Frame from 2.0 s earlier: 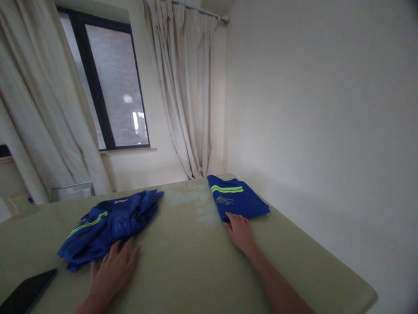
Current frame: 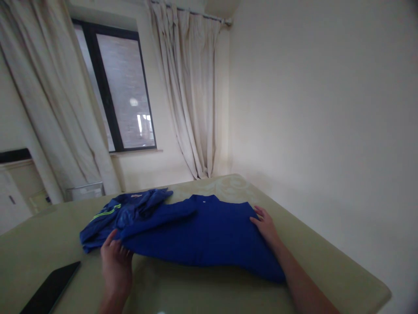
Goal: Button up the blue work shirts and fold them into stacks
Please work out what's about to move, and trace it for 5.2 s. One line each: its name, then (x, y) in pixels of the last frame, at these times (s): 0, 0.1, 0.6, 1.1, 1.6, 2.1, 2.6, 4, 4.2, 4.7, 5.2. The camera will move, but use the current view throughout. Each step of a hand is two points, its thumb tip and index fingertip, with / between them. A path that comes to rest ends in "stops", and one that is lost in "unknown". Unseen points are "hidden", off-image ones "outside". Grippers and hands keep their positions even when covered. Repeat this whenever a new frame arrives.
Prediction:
blue short-sleeved work shirt with neon stripes: (206, 235) (205, 240) (205, 242) (202, 258) (201, 250) (200, 248) (204, 244) (210, 235) (210, 236) (209, 241) (213, 243)
left hand: (123, 236)/(120, 227) (136, 236)/(134, 231) (155, 240)/(158, 236) (148, 251)/(153, 249) (167, 254)/(170, 239) (161, 240)/(163, 239) (142, 234)/(139, 232) (153, 257)/(153, 240) (169, 261)/(167, 237) (144, 284)/(147, 278) outside/(153, 278)
right hand: (249, 214)/(252, 204) (249, 216)/(251, 206) (253, 216)/(250, 208) (301, 262)/(277, 259) (229, 247)/(227, 235) (227, 217)/(225, 210) (246, 207)/(247, 204) (204, 234)/(205, 219) (205, 232)/(205, 218) (218, 247)/(215, 241) (247, 310)/(230, 278)

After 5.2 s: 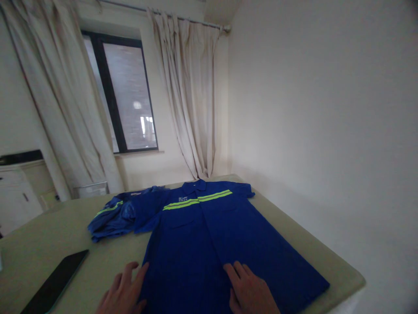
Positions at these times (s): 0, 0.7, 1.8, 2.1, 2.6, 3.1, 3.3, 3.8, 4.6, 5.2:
blue short-sleeved work shirt with neon stripes: (208, 237) (205, 232) (197, 221) stops
left hand: (146, 297)/(152, 268) (201, 262)/(198, 240) (196, 239)/(199, 238) (195, 242)/(201, 238) (199, 244)/(204, 241) (200, 247)/(202, 266) (203, 251)/(206, 244) (199, 246)/(205, 239) (199, 239)/(203, 236) (196, 235)/(200, 236)
right hand: (235, 296)/(222, 269) (222, 272)/(215, 265) (204, 239)/(203, 242) (203, 242)/(201, 245) (208, 238)/(203, 240) (217, 225)/(212, 232) (217, 228)/(218, 228) (208, 242)/(206, 239) (205, 237)/(204, 235) (203, 237)/(203, 235)

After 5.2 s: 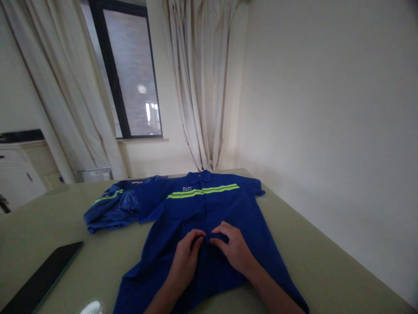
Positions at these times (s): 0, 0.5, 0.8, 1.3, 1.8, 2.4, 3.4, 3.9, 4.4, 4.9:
left hand: (202, 237)/(206, 237) (208, 244)/(208, 240) (204, 241)/(206, 239) (203, 240)/(207, 238) (206, 247)/(211, 238) (209, 246)/(211, 242) (207, 245)/(209, 242) (207, 245)/(209, 241) (206, 252)/(206, 249) (207, 251)/(209, 249)
right hand: (210, 239)/(210, 236) (211, 239)/(209, 237) (210, 242)/(210, 238) (214, 235)/(210, 235) (214, 236)/(207, 235) (213, 235)/(208, 234) (213, 235)/(211, 236) (216, 235)/(214, 235) (239, 216)/(240, 220) (234, 214)/(234, 218)

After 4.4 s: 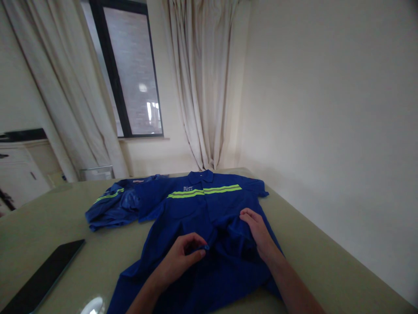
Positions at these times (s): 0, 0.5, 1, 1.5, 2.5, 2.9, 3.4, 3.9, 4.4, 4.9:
left hand: (206, 251)/(206, 247) (208, 250)/(209, 248) (215, 295)/(219, 297) (235, 299)/(237, 304) (204, 229)/(210, 226) (212, 239)/(217, 223) (211, 234)/(213, 221) (209, 224)/(213, 220) (209, 229)/(214, 226) (212, 227)/(214, 233)
right hand: (240, 215)/(241, 219) (235, 213)/(235, 217) (234, 216)/(233, 217) (235, 220)/(234, 218) (221, 231)/(223, 245) (218, 233)/(219, 234) (218, 237)/(216, 233) (219, 229)/(215, 231) (218, 235)/(215, 233) (218, 234)/(215, 234)

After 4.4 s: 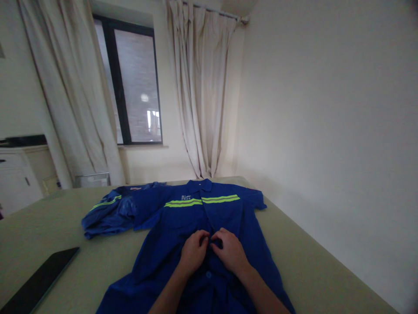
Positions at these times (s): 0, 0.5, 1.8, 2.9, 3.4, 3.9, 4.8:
blue short-sleeved work shirt with neon stripes: (206, 232) (207, 232) (206, 238) (207, 238) (203, 251) stops
left hand: (205, 237)/(210, 235) (208, 235)/(210, 241) (210, 263)/(215, 251) (204, 227)/(209, 223) (211, 253)/(213, 235) (198, 225)/(200, 222) (201, 223)/(202, 224)
right hand: (213, 243)/(211, 241) (213, 242)/(211, 242) (211, 231)/(209, 227) (212, 222)/(212, 223) (208, 221)/(206, 219) (212, 225)/(205, 222) (206, 224)/(204, 225)

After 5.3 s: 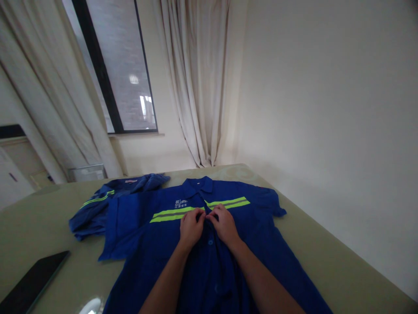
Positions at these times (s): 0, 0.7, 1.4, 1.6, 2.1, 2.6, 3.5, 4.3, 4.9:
blue short-sleeved work shirt with neon stripes: (209, 244) (208, 245) (205, 252) (205, 247) (205, 242) (204, 245) (205, 245) (206, 244) (206, 255)
left hand: (202, 214)/(205, 215) (201, 217)/(206, 215) (201, 229)/(206, 229) (197, 212)/(198, 212) (196, 210)/(198, 209) (196, 207)/(198, 208) (197, 206)/(202, 207) (203, 221)/(205, 208) (140, 253)/(145, 240)
right hand: (208, 214)/(208, 217) (210, 215)/(209, 215) (204, 210)/(201, 205) (204, 211)/(200, 207) (203, 211)/(200, 208) (200, 208)/(199, 210) (203, 207)/(200, 209) (215, 196)/(211, 193) (214, 213)/(212, 219)

